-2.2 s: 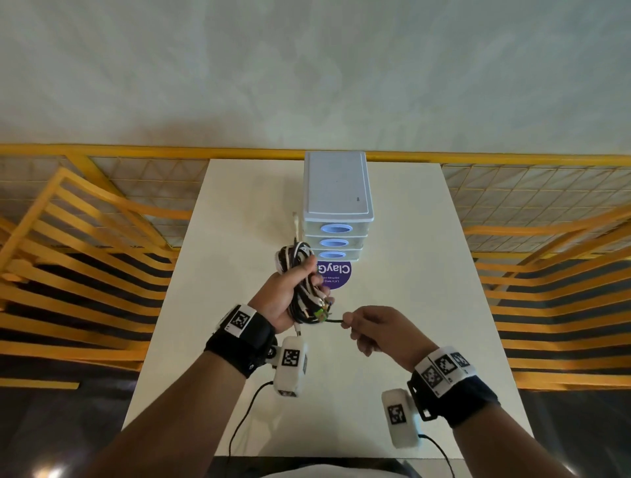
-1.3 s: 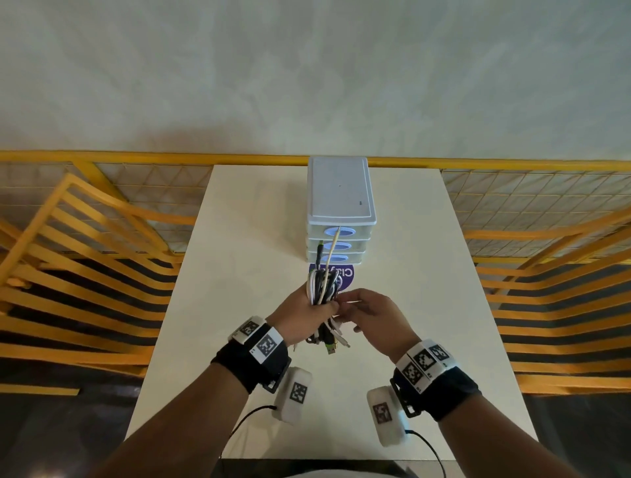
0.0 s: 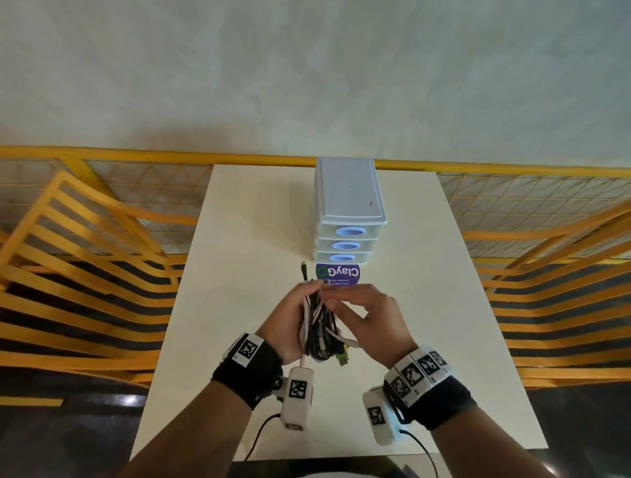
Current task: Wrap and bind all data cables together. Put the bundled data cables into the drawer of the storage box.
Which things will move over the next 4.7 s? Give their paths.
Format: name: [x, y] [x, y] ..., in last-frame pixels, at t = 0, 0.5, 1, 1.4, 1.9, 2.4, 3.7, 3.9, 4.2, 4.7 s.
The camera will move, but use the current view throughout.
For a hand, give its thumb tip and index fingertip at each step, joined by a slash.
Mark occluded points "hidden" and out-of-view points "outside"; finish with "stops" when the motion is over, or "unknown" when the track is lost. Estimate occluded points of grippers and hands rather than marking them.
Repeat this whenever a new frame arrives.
bundle of black and white data cables: [320, 325] [326, 314] [323, 318] [332, 313] [324, 288] [340, 237] [342, 263] [348, 264] [364, 275] [348, 262]
clear plastic drawer with blue handle: [346, 245] [346, 245] [346, 245] [346, 245] [346, 245] [346, 245] [360, 265] [364, 266] [372, 265] [386, 244]
left hand: [326, 286]/[346, 291] [343, 280]/[344, 301] [342, 304]/[340, 308] [353, 303]/[352, 307] [335, 292]/[329, 283] [350, 246]/[342, 203] [343, 273]/[333, 259] [341, 271]/[333, 270] [351, 276]/[346, 274] [331, 266]/[327, 263]
right hand: [331, 302]/[321, 293] [346, 337]/[355, 303] [344, 335]/[344, 335] [351, 313]/[353, 308] [353, 265]/[352, 257] [349, 256]/[343, 252] [362, 280]/[350, 291] [361, 281]/[349, 292] [360, 285]/[349, 294] [370, 266]/[377, 275]

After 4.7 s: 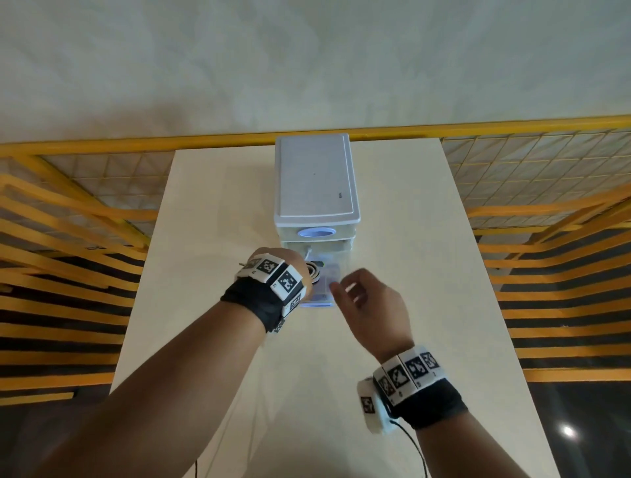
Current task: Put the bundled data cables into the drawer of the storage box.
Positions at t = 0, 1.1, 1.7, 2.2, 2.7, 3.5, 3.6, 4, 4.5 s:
bundle of black and white data cables: [313, 273] [335, 255] [322, 266] [327, 256] [318, 255] [318, 255] [319, 256] [327, 253] [316, 258]
left hand: [291, 279]/[285, 277] [331, 261]/[324, 271] [339, 276]/[338, 260] [319, 293]/[328, 249] [328, 280]/[323, 242] [324, 278]/[324, 242] [325, 275]/[323, 240] [314, 273]/[327, 241] [311, 269]/[316, 270]
right hand: [334, 283]/[344, 292] [341, 274]/[330, 251] [337, 268]/[330, 249] [340, 272]/[340, 243] [343, 269]/[348, 245] [350, 261]/[353, 256] [350, 261]/[358, 258] [349, 262]/[355, 257] [322, 265]/[318, 265]

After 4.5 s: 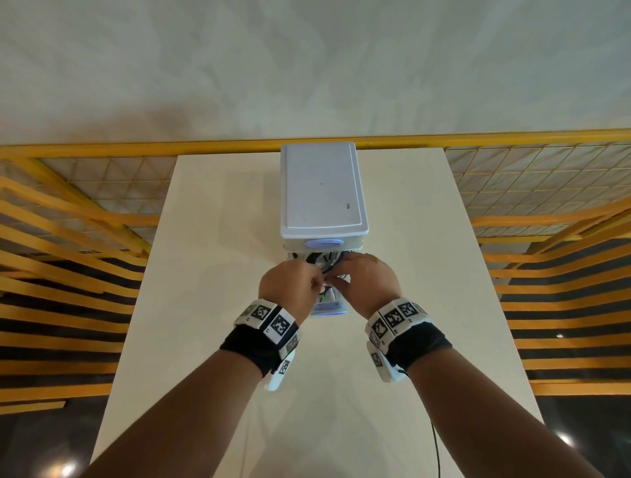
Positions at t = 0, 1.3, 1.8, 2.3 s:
bundle of black and white data cables: [322, 268] [317, 256] hidden hidden
clear plastic drawer with blue handle: [326, 292] [319, 256] [320, 252] [320, 250]
left hand: [318, 280]/[323, 281] [306, 230]/[309, 207] stops
right hand: [329, 276]/[324, 276] [324, 277]/[345, 280] [321, 266]/[326, 280] [317, 253]/[317, 269]

